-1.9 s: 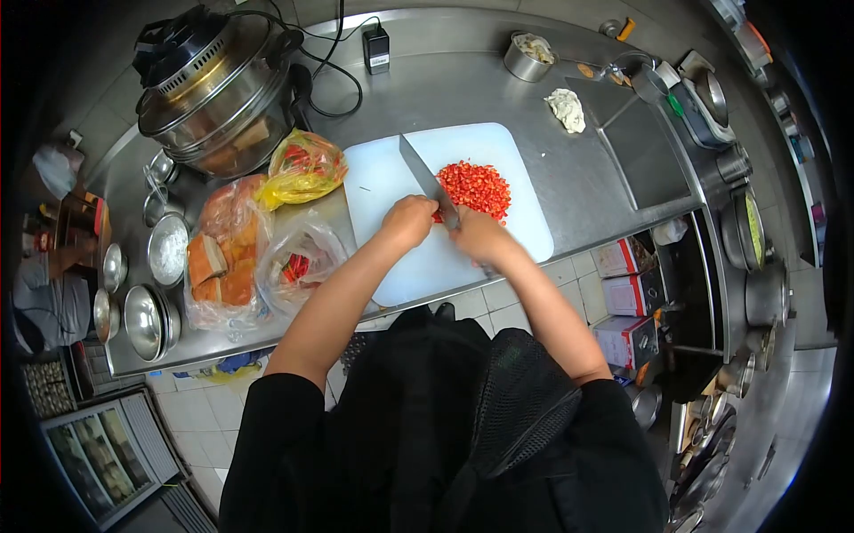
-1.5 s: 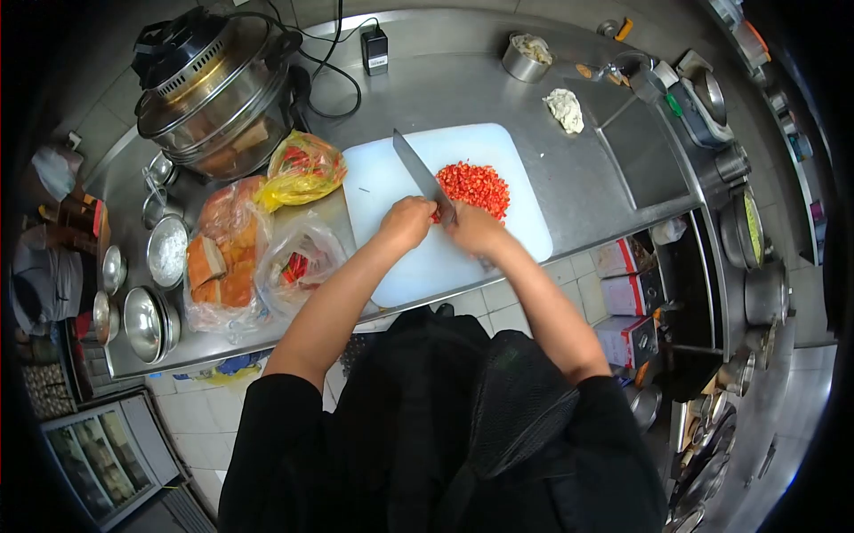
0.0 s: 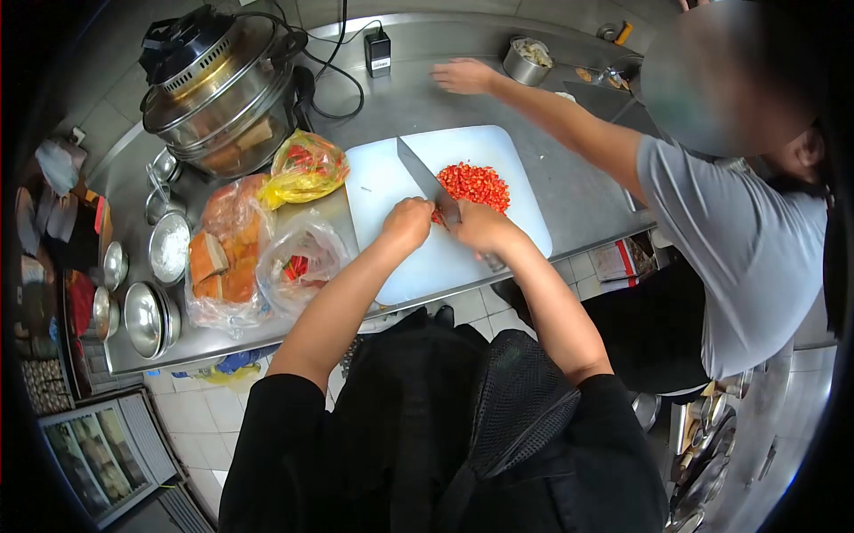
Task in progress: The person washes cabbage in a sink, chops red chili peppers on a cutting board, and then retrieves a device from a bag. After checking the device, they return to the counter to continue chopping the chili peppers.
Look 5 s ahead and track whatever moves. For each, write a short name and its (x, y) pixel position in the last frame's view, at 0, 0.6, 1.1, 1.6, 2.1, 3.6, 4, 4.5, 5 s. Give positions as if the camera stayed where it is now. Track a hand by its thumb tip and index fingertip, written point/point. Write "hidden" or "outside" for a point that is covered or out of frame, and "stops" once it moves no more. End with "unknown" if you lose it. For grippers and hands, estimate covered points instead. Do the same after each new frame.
steel cleaver: (431, 187) (428, 187) (426, 189) (427, 191) (434, 190) (449, 192) (446, 192) (467, 190) (468, 188)
small bunch of red chilies: hidden hidden hidden hidden hidden (299, 265) (271, 268) (394, 208) (417, 211)
left hand: (423, 217)/(424, 216) (423, 224)/(424, 220) (422, 216)/(422, 217) (423, 216)/(421, 219) (417, 220)/(417, 221) (293, 266)/(288, 260) (268, 275)/(263, 266) (389, 218)/(382, 218) (408, 223)/(402, 200)
right hand: (454, 228)/(457, 220) (451, 232)/(454, 223) (449, 233)/(452, 220) (448, 233)/(451, 219) (458, 231)/(458, 218) (469, 230)/(469, 224) (467, 230)/(468, 221) (491, 227)/(491, 225) (496, 227)/(492, 220)

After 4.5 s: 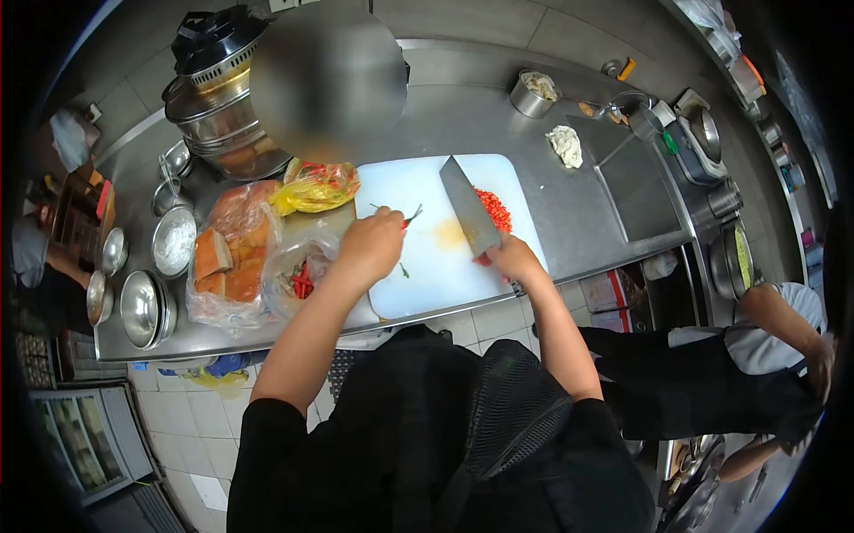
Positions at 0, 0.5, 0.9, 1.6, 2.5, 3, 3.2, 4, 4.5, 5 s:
small bunch of red chilies: (403, 224) (423, 230) (429, 230) (428, 222) (428, 231) (430, 230) (425, 234) stops
left hand: (399, 233)/(392, 232) (413, 241)/(409, 219) (425, 225)/(420, 221) (412, 210)/(408, 210) (421, 228)/(418, 225) (426, 235)/(422, 231) (415, 241)/(414, 233) (410, 217)/(411, 212) (403, 222)/(405, 217) (417, 234)/(415, 229)

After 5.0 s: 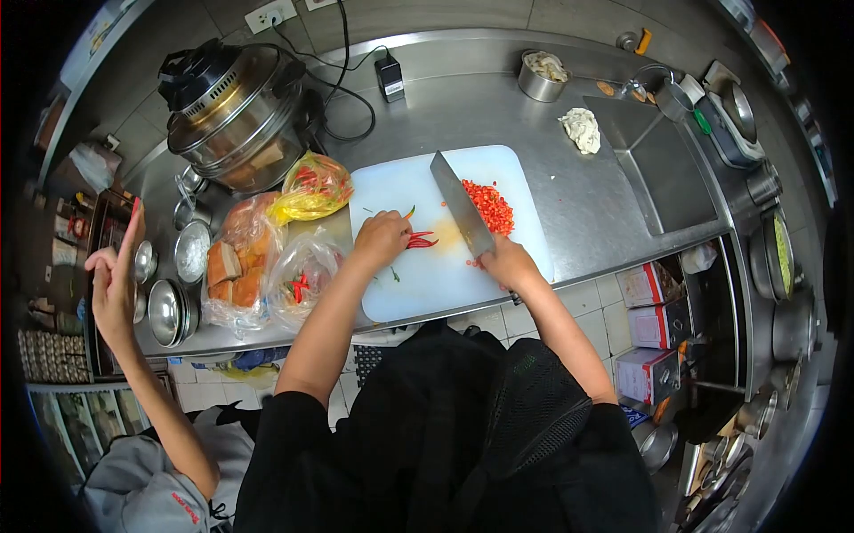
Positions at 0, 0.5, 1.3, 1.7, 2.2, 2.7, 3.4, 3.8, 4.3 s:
steel cleaver: (464, 212) (463, 212) (449, 206) (442, 206) (437, 205) stops
small bunch of red chilies: (419, 240) (418, 241) (442, 237) (449, 235) (449, 234) (448, 235) (448, 235) (450, 232) (452, 229)
left hand: (407, 237)/(406, 231) (393, 223)/(387, 217) (430, 245)/(432, 241) (439, 240)/(440, 236) stops
right hand: (487, 255)/(487, 248) (486, 256)/(487, 249) (477, 245)/(481, 234) (468, 238)/(471, 240) (460, 230)/(465, 235) (459, 234)/(463, 234) (455, 234)/(460, 237) (455, 233)/(452, 227) (459, 240)/(459, 232)

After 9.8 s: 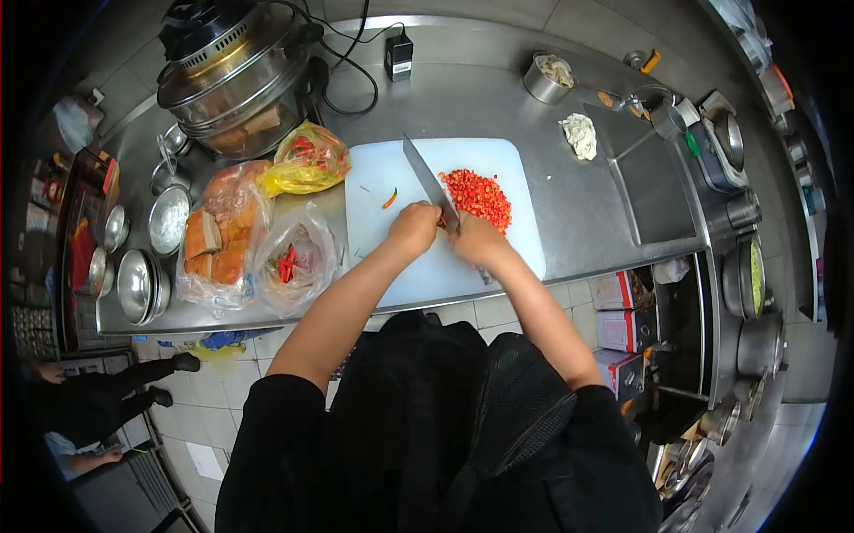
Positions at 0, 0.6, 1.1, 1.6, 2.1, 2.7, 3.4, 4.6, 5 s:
steel cleaver: (434, 189) (434, 191) (435, 190) (447, 189) (437, 188) (435, 183) (436, 186) (435, 187) (450, 175)
orange chili with green stem: (390, 200) (390, 200) (390, 200) (399, 203) (431, 213) (436, 213) (435, 215) (438, 216) hidden
left hand: (430, 222)/(432, 224) (429, 220)/(430, 224) (430, 220)/(428, 221) (389, 205)/(387, 206) (417, 213)/(423, 214) (425, 216)/(426, 216) (426, 214)/(428, 214) (432, 211)/(428, 216) (414, 229)/(412, 221)

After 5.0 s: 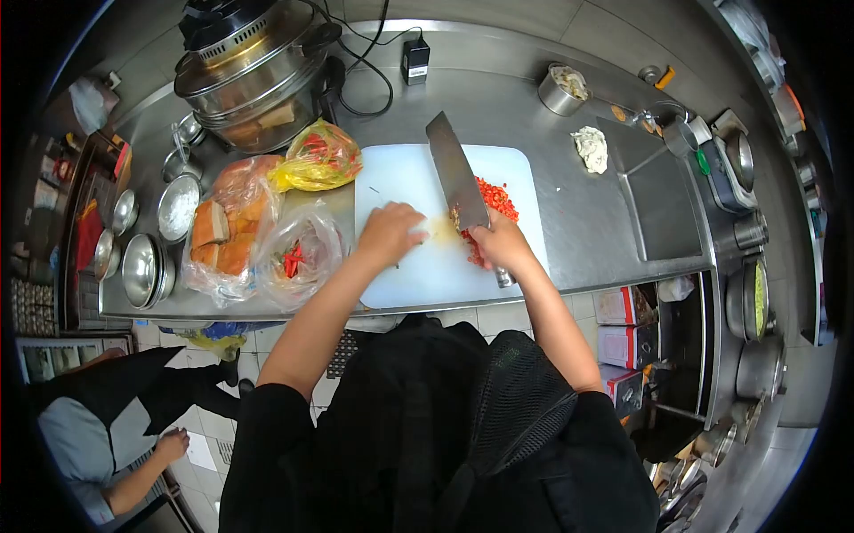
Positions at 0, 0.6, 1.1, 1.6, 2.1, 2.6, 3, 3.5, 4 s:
steel cleaver: (459, 181) (415, 218) (397, 230) hidden hidden hidden hidden hidden hidden
left hand: (421, 233)/(420, 224) (405, 278)/(404, 257) (396, 420)/(394, 413) (358, 482)/(347, 472) (380, 490)/(388, 482) (299, 463)/(308, 463) (180, 526)/(184, 523) unknown
right hand: (474, 230)/(469, 220) (439, 269)/(434, 242) (423, 239)/(419, 225) (308, 341)/(307, 340) (238, 402)/(238, 400) (178, 414)/(180, 411) (149, 452)/(153, 450) (128, 499)/(136, 499) outside/(139, 532)

